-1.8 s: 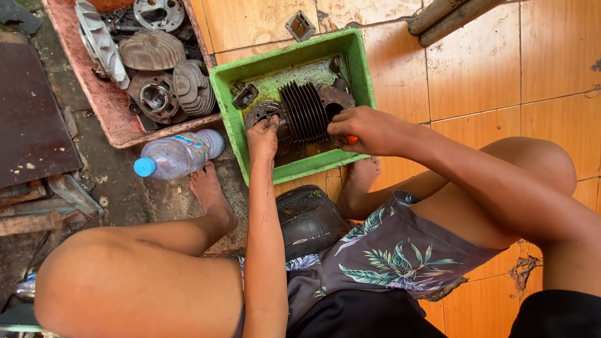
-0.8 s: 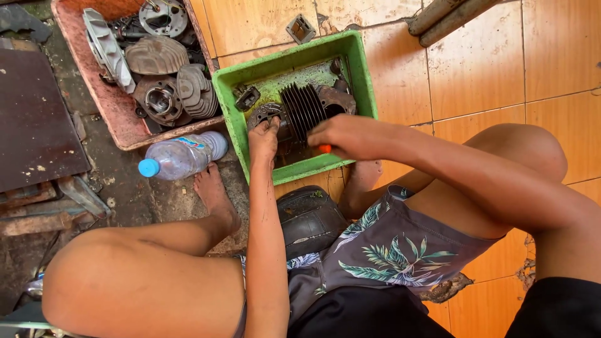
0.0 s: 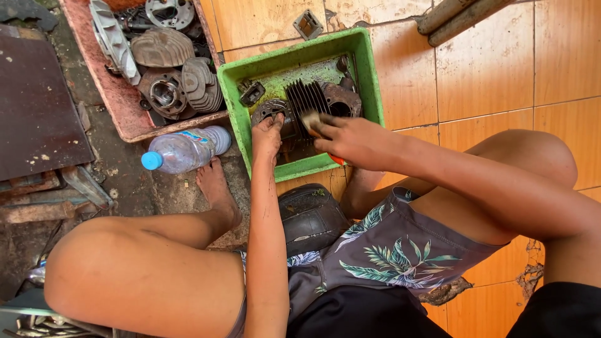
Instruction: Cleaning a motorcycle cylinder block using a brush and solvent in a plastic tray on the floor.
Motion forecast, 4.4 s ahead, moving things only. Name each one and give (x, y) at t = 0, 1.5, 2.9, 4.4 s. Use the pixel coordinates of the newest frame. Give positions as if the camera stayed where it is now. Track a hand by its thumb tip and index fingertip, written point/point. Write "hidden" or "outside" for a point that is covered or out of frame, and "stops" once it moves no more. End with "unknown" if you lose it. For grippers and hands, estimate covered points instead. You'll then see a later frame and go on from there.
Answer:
orange-handled brush: (322, 139) (323, 147) (321, 121) (312, 114)
right hand: (335, 140)/(315, 142) (333, 144)/(315, 149) (330, 126)/(317, 125) (322, 126)/(313, 121)

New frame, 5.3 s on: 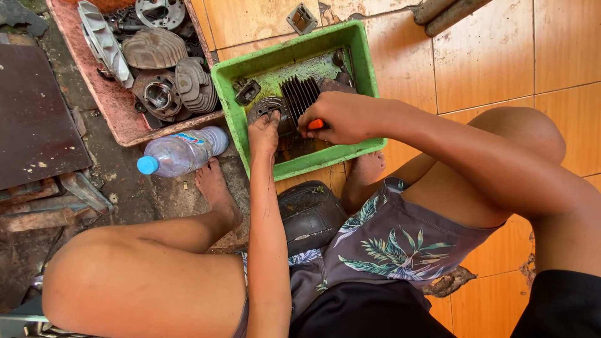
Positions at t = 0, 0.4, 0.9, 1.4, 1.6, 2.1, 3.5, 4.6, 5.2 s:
orange-handled brush: (314, 126) (310, 103) (287, 44) (279, 52) (280, 53) (292, 44) (302, 43) (343, 112) (333, 103)
left hand: (276, 111)/(269, 115) (277, 113)/(271, 117) (277, 111)/(273, 116) (278, 112)/(280, 124) (277, 112)/(280, 122) (277, 112)/(281, 120) (274, 111)/(276, 118) (267, 108)/(278, 112) (276, 113)/(280, 117)
right hand: (310, 137)/(312, 138) (314, 118)/(309, 122) (283, 55)/(288, 48) (269, 44)/(278, 39) (270, 46)/(275, 31) (284, 33)/(286, 18) (295, 32)/(304, 37) (314, 109)/(323, 106) (321, 125)/(337, 119)

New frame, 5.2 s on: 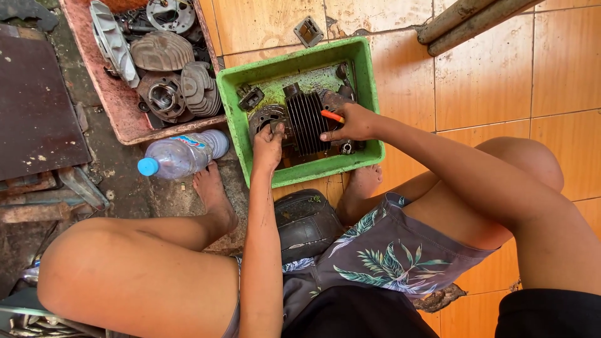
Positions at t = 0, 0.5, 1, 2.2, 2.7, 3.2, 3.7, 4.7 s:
orange-handled brush: (338, 119) (329, 87) (312, 128) (322, 111) (307, 133) (301, 112) (308, 96) (309, 109)
left hand: (281, 125)/(285, 129) (282, 126)/(285, 128) (280, 124)/(285, 125) (281, 125)/(269, 122) (283, 123)/(270, 122) (279, 123)/(285, 127) (279, 123)/(283, 125) (280, 122)/(277, 119)
right hand: (325, 140)/(340, 135) (313, 102)/(311, 75) (322, 125)/(310, 125) (315, 125)/(317, 122) (309, 147)/(320, 145) (293, 127)/(297, 126) (304, 110)/(306, 105) (305, 122)/(303, 119)

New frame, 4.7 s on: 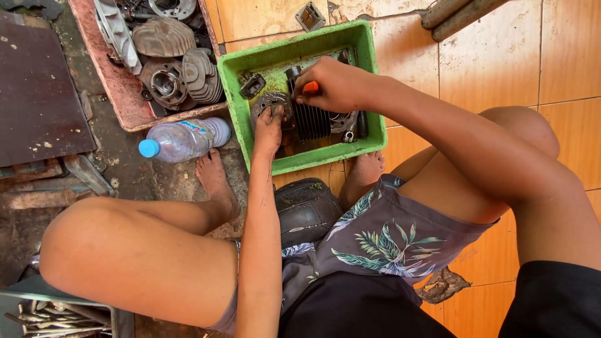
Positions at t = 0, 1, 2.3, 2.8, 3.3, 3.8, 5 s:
orange-handled brush: (308, 89) (311, 88) (310, 74) (297, 66) (313, 56) (315, 50) (332, 80)
left hand: (281, 108)/(279, 106) (285, 108)/(275, 109) (284, 109)/(287, 115) (282, 110)/(287, 116) (283, 111)/(286, 113) (281, 110)/(285, 115) (281, 112)/(283, 117)
right hand: (303, 102)/(301, 100) (304, 101)/(304, 101) (303, 93)/(299, 91) (291, 74)/(290, 66) (302, 65)/(316, 57) (306, 53)/(313, 51) (323, 92)/(323, 92)

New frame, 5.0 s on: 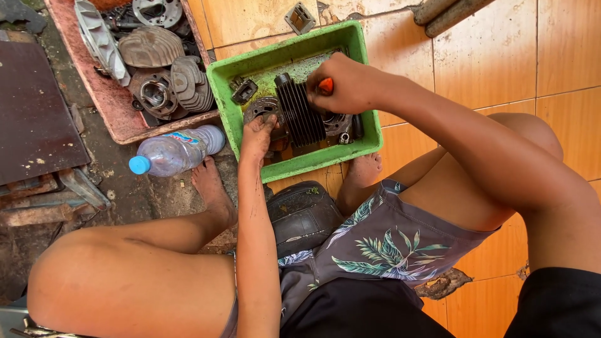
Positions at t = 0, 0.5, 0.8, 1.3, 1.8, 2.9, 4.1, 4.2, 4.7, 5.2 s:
orange-handled brush: (324, 88) (323, 117) (323, 142) (319, 112) (326, 141) (332, 158) (347, 52) (355, 43) (336, 113) (341, 106)
right hand: (316, 101)/(315, 100) (323, 127)/(319, 123) (332, 143)/(318, 144) (326, 124)/(318, 112) (323, 142)/(321, 137) (337, 161)/(338, 163) (339, 53)/(329, 47) (346, 48)/(348, 65) (314, 86)/(324, 98) (318, 87)/(327, 98)

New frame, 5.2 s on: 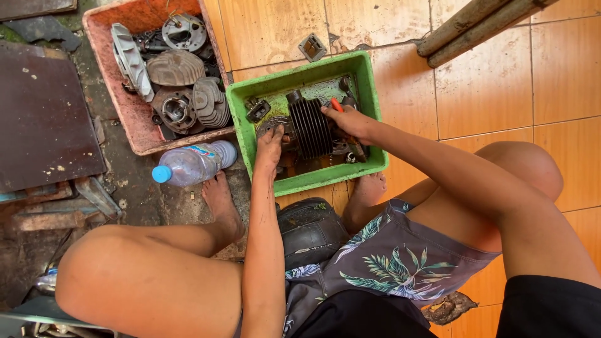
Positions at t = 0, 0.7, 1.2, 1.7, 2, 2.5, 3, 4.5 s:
orange-handled brush: (347, 127) (337, 123) (333, 122) (336, 128) (324, 150) (321, 174) (312, 151) (340, 129)
black finned cylinder block: (309, 127) (310, 130) (309, 129) (303, 143) (303, 129) (307, 130) (306, 125) (309, 132)
left hand: (280, 127)/(285, 132) (281, 127)/(280, 126) (275, 127)/(278, 126) (275, 137)/(273, 136) (279, 130)/(279, 130) stops
right hand: (326, 109)/(334, 119) (320, 124)/(336, 138) (320, 126)/(333, 133) (319, 134)/(345, 149) (331, 151)/(323, 143) (322, 177)/(314, 171) (323, 158)/(309, 153) (329, 136)/(331, 134)

